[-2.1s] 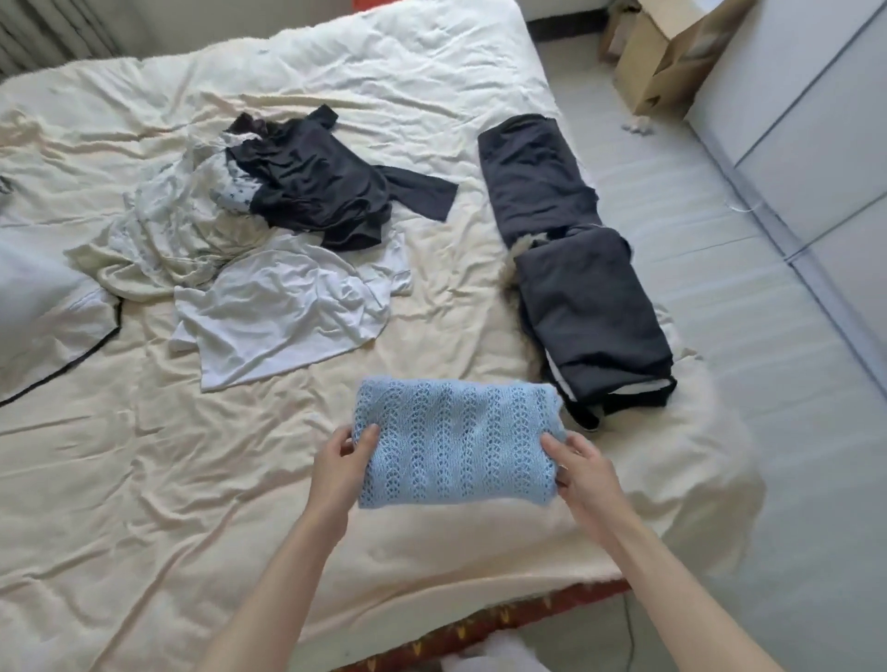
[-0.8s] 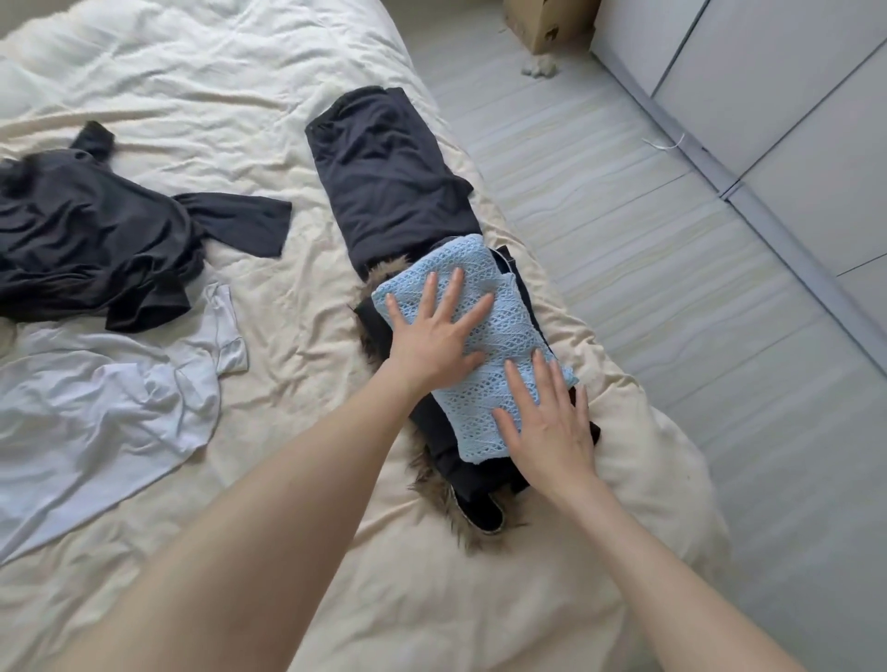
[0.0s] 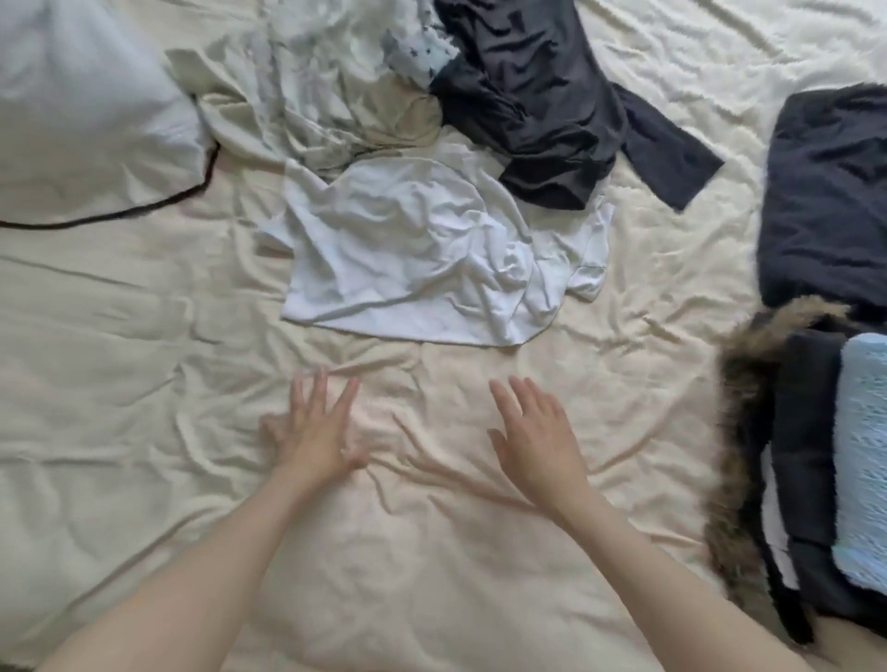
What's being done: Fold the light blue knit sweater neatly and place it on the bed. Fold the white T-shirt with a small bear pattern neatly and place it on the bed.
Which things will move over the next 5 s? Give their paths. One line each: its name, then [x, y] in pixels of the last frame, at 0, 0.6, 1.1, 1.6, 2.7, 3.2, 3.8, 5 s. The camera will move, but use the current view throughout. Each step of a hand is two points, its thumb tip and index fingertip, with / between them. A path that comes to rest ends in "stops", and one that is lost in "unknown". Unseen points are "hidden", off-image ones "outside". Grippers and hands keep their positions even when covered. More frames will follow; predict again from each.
white T-shirt with bear pattern: [432, 252] [406, 249] [362, 365] [377, 655] outside hidden hidden hidden
left hand: [371, 454]/[352, 376] [365, 444]/[354, 367] [353, 536]/[369, 456] outside [368, 561]/[359, 401] unknown
right hand: [496, 455]/[501, 394] [466, 353]/[462, 356] [346, 530]/[394, 545] outside [426, 532]/[402, 559] unknown

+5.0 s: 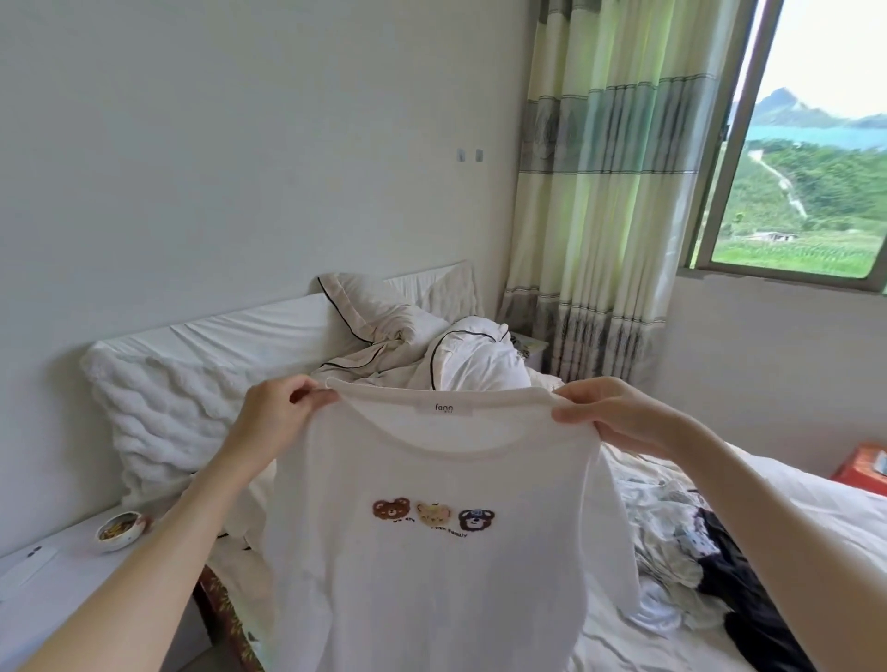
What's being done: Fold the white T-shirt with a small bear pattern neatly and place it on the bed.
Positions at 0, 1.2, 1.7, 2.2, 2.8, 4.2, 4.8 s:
white T-shirt with bear pattern: [437, 568] [469, 650] [419, 667] [415, 597] [417, 598] [404, 604] [396, 603]
left hand: [333, 389]/[319, 403] [305, 415]/[300, 422] [328, 508]/[321, 517] [361, 482]/[359, 486] [371, 505]/[366, 507] [309, 564]/[299, 573] [264, 588]/[263, 580]
right hand: [548, 424]/[538, 420] [597, 394]/[604, 413] [510, 485]/[517, 502] [480, 475]/[480, 482] [465, 499]/[468, 503] [369, 613]/[384, 591] [322, 609]/[334, 590]

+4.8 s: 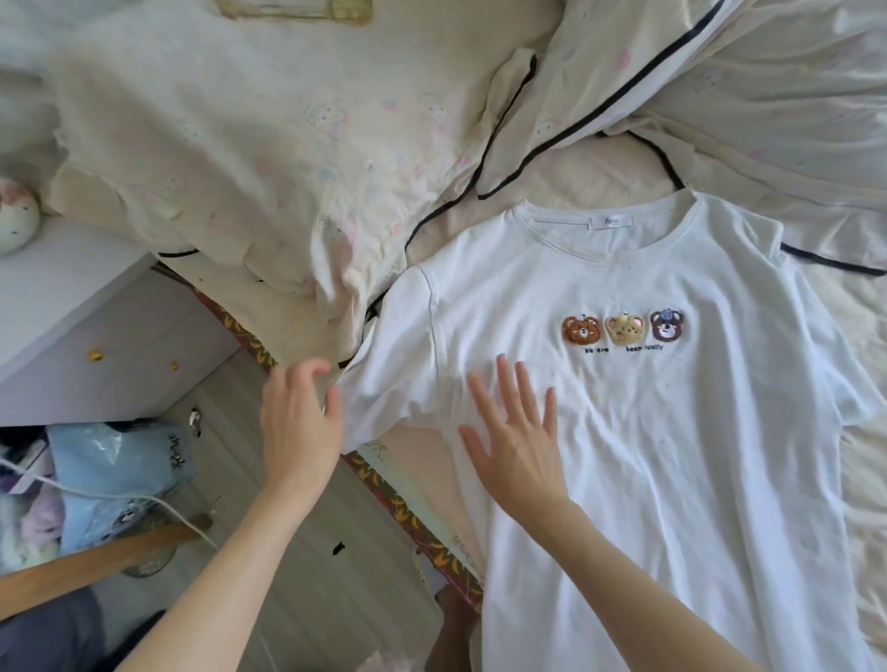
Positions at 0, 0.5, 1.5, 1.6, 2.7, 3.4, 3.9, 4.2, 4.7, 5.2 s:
white T-shirt with bear pattern: [644, 450] [641, 446] [648, 451] [650, 452] [671, 470] [654, 445] [635, 438] [648, 439] stops
left hand: [332, 385]/[324, 364] [416, 285]/[398, 256] [310, 299]/[309, 308] [305, 296]/[309, 305] [589, 290]/[587, 259] [479, 425]/[465, 425] [469, 442]/[452, 451] [476, 448]/[462, 425] [548, 426]/[546, 427] [580, 428]/[578, 367]
right hand: [464, 422]/[473, 375] [452, 438]/[461, 395] [457, 425]/[457, 375] [459, 426]/[457, 374] [650, 430]/[611, 436] [458, 271]/[478, 274] [455, 241]/[455, 248] [584, 316]/[593, 318] [598, 289]/[606, 296] [784, 351]/[775, 345]

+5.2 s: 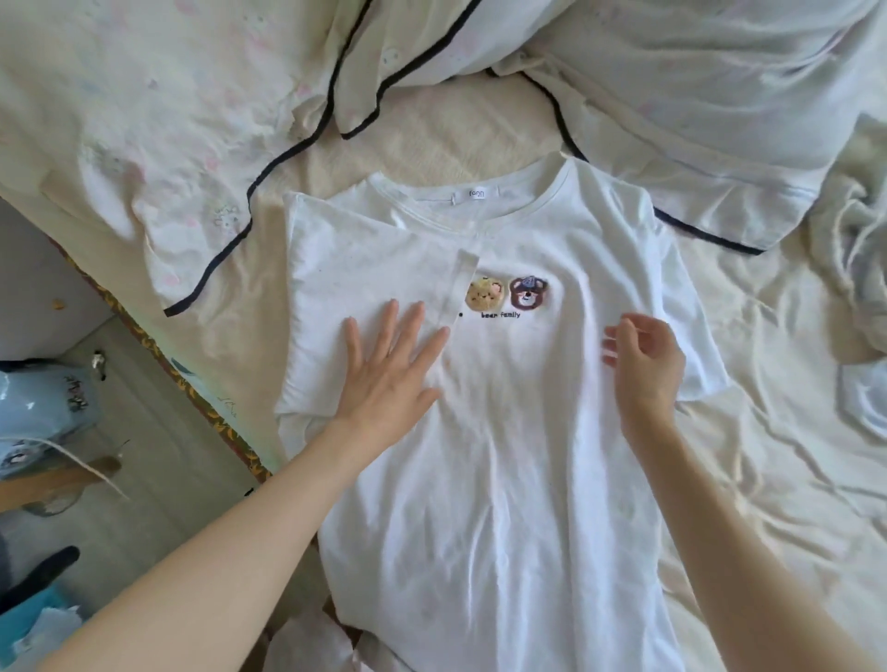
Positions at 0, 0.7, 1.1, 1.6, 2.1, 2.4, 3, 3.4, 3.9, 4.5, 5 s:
white T-shirt with bear pattern: [492, 409] [500, 427] [541, 416] [514, 426] [520, 428] [513, 416] [533, 399] [526, 401] [517, 419] [526, 422] [511, 423]
left hand: [430, 392]/[435, 331] [490, 385]/[495, 321] [485, 366]/[498, 318] [542, 308]/[542, 296] [615, 435]/[589, 421] [595, 256]/[584, 238] [661, 216]/[632, 217] [638, 203]/[633, 216] [550, 308]/[534, 288] [518, 258]/[527, 257] [508, 266]/[506, 254]
right hand: [627, 326]/[620, 320] [760, 344]/[754, 341] [796, 245]/[798, 241] [664, 384]/[688, 356] [669, 410]/[659, 411] [668, 385]/[650, 387] [645, 399]/[660, 401] [676, 387]/[666, 380] [617, 383]/[599, 389] [604, 401]/[604, 406] [606, 424]/[596, 425]

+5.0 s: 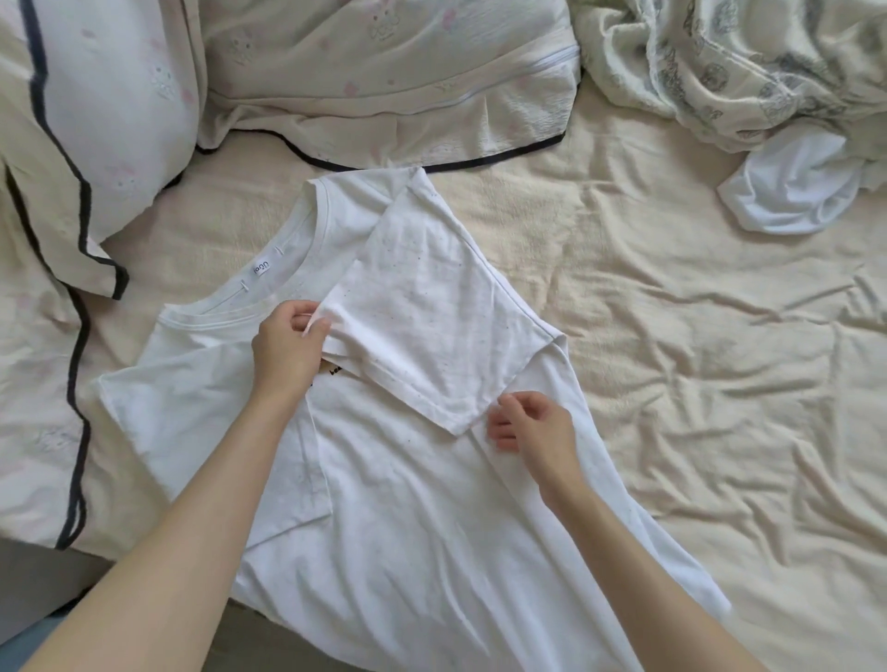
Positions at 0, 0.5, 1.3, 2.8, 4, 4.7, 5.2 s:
white T-shirt with bear pattern: [409, 457] [404, 451] [408, 520] [424, 478] [428, 559] [426, 569] [411, 536]
left hand: [324, 315]/[319, 304] [427, 554]/[420, 503] outside/[559, 636] outside outside outside outside
right hand: [503, 399]/[494, 406] [687, 549]/[674, 545] [759, 601]/[767, 621] [768, 542]/[748, 539] [810, 578]/[787, 564] [799, 627]/[811, 646] [785, 637]/[798, 643]

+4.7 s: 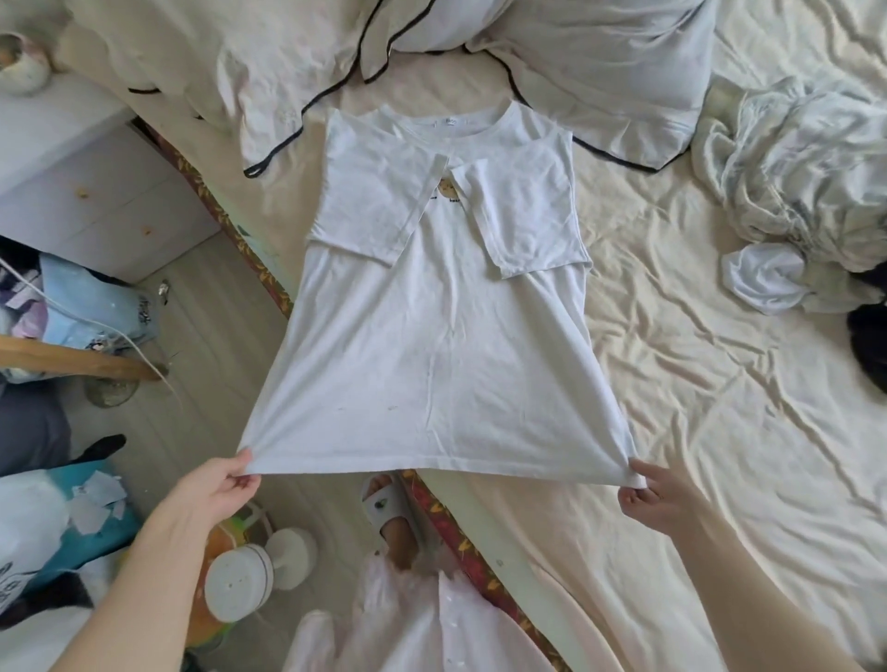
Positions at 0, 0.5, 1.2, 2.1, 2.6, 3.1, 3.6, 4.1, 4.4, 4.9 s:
white T-shirt with bear pattern: [446, 298] [441, 291] [442, 294] [442, 295] [448, 290] [445, 287] [450, 282] [451, 282] [452, 281] [453, 304]
left hand: [253, 448]/[257, 449] [250, 452]/[254, 454] [225, 451]/[221, 463] [256, 462]/[250, 452] [297, 373]/[301, 363] [327, 205]/[307, 206] [328, 143]/[319, 153] [320, 120]/[314, 127] [323, 136]/[310, 139] [329, 318]/[325, 326]
right hand: [620, 463]/[621, 468] [605, 489]/[611, 488] [655, 469]/[659, 467] [650, 480]/[651, 465] [530, 388]/[551, 370] [464, 232]/[482, 203] [505, 153]/[515, 158] [566, 135]/[567, 135] [570, 140]/[563, 161] [590, 326]/[607, 336]

